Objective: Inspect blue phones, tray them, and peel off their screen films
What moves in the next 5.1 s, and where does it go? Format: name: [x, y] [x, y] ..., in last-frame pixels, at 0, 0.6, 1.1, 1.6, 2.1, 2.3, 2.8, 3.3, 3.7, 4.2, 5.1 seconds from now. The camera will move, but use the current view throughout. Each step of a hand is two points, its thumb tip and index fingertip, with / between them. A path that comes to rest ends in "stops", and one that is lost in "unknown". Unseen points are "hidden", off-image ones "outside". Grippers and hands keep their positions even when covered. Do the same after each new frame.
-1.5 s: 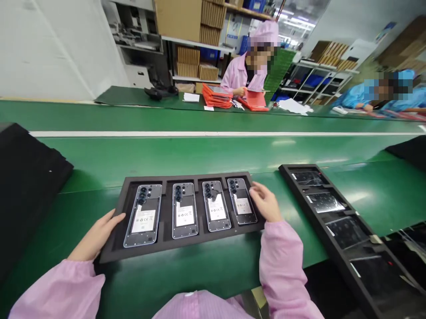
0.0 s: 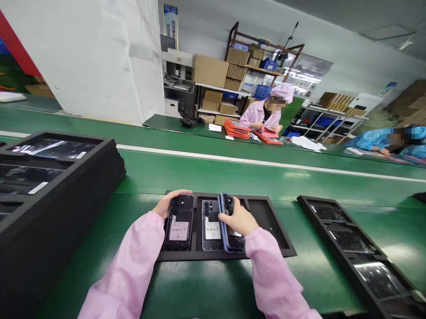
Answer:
blue phone: [180, 222] [182, 225] [174, 216] [191, 218] [208, 219] [219, 221] [224, 245] [199, 210] [204, 215] [212, 223] [215, 230]
blue phone: [212, 224] [209, 231] [205, 217] [208, 215] [213, 218] [224, 218] [229, 246] [204, 209] [208, 214] [216, 223] [219, 232]
blue phone: [229, 225] [210, 223] [209, 216] [211, 213] [217, 218] [228, 217] [234, 247] [207, 209] [211, 215] [219, 224] [222, 234]
blue phone: [233, 221] [211, 217] [214, 215] [215, 210] [220, 216] [232, 215] [239, 247] [210, 208] [217, 218] [224, 222] [227, 229]
left hand: [182, 191]/[190, 193] [178, 209]/[201, 205] [182, 187]/[192, 191] unknown
right hand: [221, 214]/[233, 199] [199, 224]/[215, 200] [200, 213]/[214, 196] [207, 214]/[215, 186] [210, 220]/[206, 200] [221, 215]/[210, 214] [226, 213]/[219, 224] [216, 238]/[222, 204] [202, 232]/[205, 203] [207, 243]/[214, 204] [206, 247]/[213, 212]

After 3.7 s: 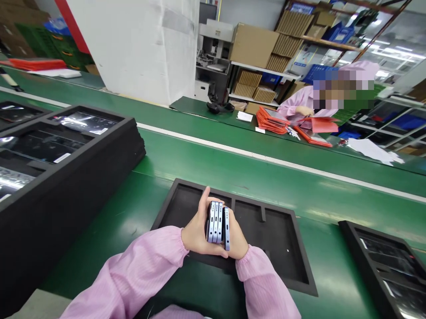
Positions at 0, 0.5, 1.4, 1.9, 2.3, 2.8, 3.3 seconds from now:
blue phone: [211, 222] [218, 236] [220, 246] [219, 239] [221, 246] [221, 248] [221, 244]
blue phone: [216, 222] [223, 237] [225, 247] [224, 239] [226, 247] [226, 249] [226, 245]
blue phone: [220, 223] [227, 237] [230, 248] [229, 240] [230, 248] stops
blue phone: [227, 228] [233, 239] [235, 249] [234, 241] [235, 249] stops
left hand: [226, 258]/[209, 190] [231, 284]/[230, 210] [238, 285]/[234, 220] [234, 267]/[234, 216] [236, 277]/[236, 222] [235, 280]/[236, 224] [235, 276]/[235, 221]
right hand: [206, 240]/[216, 207] [209, 256]/[226, 212] [208, 259]/[223, 220] [210, 255]/[223, 215] [210, 253]/[224, 219] stops

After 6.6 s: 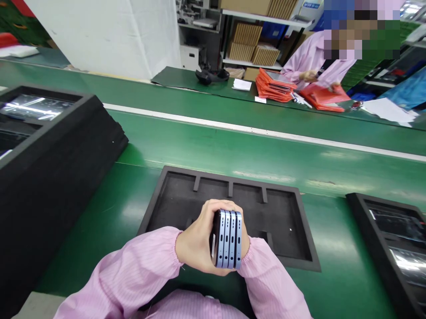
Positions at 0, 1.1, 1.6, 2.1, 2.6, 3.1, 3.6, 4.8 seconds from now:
blue phone: [220, 238] [221, 240] [217, 236] [218, 254] [212, 255] [209, 246] [203, 242] [202, 218]
blue phone: [226, 239] [227, 240] [224, 238] [225, 255] [219, 256] [215, 246] [208, 242] [208, 219]
blue phone: [232, 239] [233, 241] [229, 239] [231, 256] [225, 256] [221, 247] [213, 242] [215, 220]
blue phone: [238, 240] [240, 243] [236, 240] [237, 257] [231, 257] [227, 248] [219, 243] [221, 220]
left hand: [239, 274]/[235, 210] [239, 277]/[236, 213] [236, 272]/[234, 211] [234, 292]/[234, 226] [233, 293]/[227, 227] [221, 273]/[226, 246] outside/[211, 252] [207, 193]/[215, 178]

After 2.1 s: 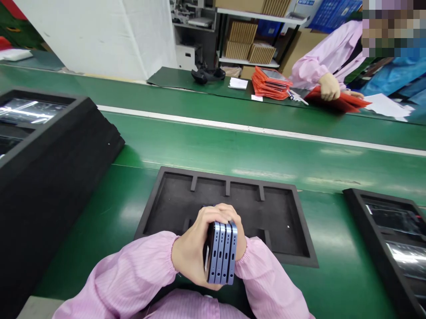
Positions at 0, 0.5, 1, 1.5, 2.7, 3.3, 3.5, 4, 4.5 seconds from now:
blue phone: [214, 253] [208, 254] [205, 245] [199, 241] [199, 218] [198, 219] [197, 221] [200, 220] [201, 222]
blue phone: [220, 253] [215, 254] [211, 245] [205, 241] [205, 218] [204, 220] [205, 221] [207, 221] [208, 223]
blue phone: [226, 254] [220, 254] [217, 246] [210, 241] [211, 219] [212, 220] [211, 222] [213, 221] [215, 223]
blue phone: [232, 255] [226, 255] [223, 246] [215, 242] [218, 219] [218, 221] [217, 222] [220, 222] [221, 224]
left hand: [230, 289]/[228, 224] [228, 291]/[221, 225] [218, 271]/[221, 244] outside/[207, 251] [203, 192]/[211, 177] [205, 213]/[215, 179] [204, 215]/[215, 181] [209, 215]/[216, 182] [209, 212]/[217, 184]
right hand: [204, 253]/[217, 218] [208, 246]/[213, 217] [212, 238]/[211, 220] [215, 276]/[212, 238] [216, 198]/[218, 177] [217, 212]/[220, 178] [217, 213]/[220, 179] [213, 212]/[221, 179] [216, 209]/[222, 181]

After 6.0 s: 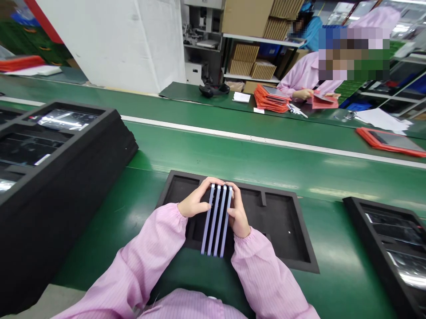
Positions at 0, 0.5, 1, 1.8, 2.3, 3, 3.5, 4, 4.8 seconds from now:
blue phone: [207, 220] [208, 220] [208, 227] [206, 240] [204, 239] [211, 231] [210, 240] [211, 242] [209, 234]
blue phone: [214, 221] [214, 221] [215, 228] [213, 241] [212, 239] [218, 231] [219, 241] [219, 244] [217, 235]
blue phone: [220, 222] [220, 222] [222, 229] [221, 243] [219, 240] [226, 232] [226, 241] [227, 244] [225, 236]
blue phone: [226, 222] [226, 223] [229, 231] [228, 244] [227, 240] [233, 232] [234, 242] [235, 245] [233, 239]
left hand: [215, 207]/[222, 186] [219, 209]/[222, 186] [220, 216]/[219, 185] [213, 303]/[202, 207] [218, 293]/[217, 213] [227, 271]/[221, 207] [226, 293]/[223, 217] [227, 297]/[224, 218] [227, 271]/[218, 209]
right hand: [226, 209]/[226, 184] [223, 206]/[227, 184] [222, 218]/[229, 191] [205, 273]/[226, 212] [207, 266]/[223, 210] [207, 257]/[227, 206] [213, 264]/[229, 214] [212, 263]/[229, 216] [235, 277]/[222, 206]

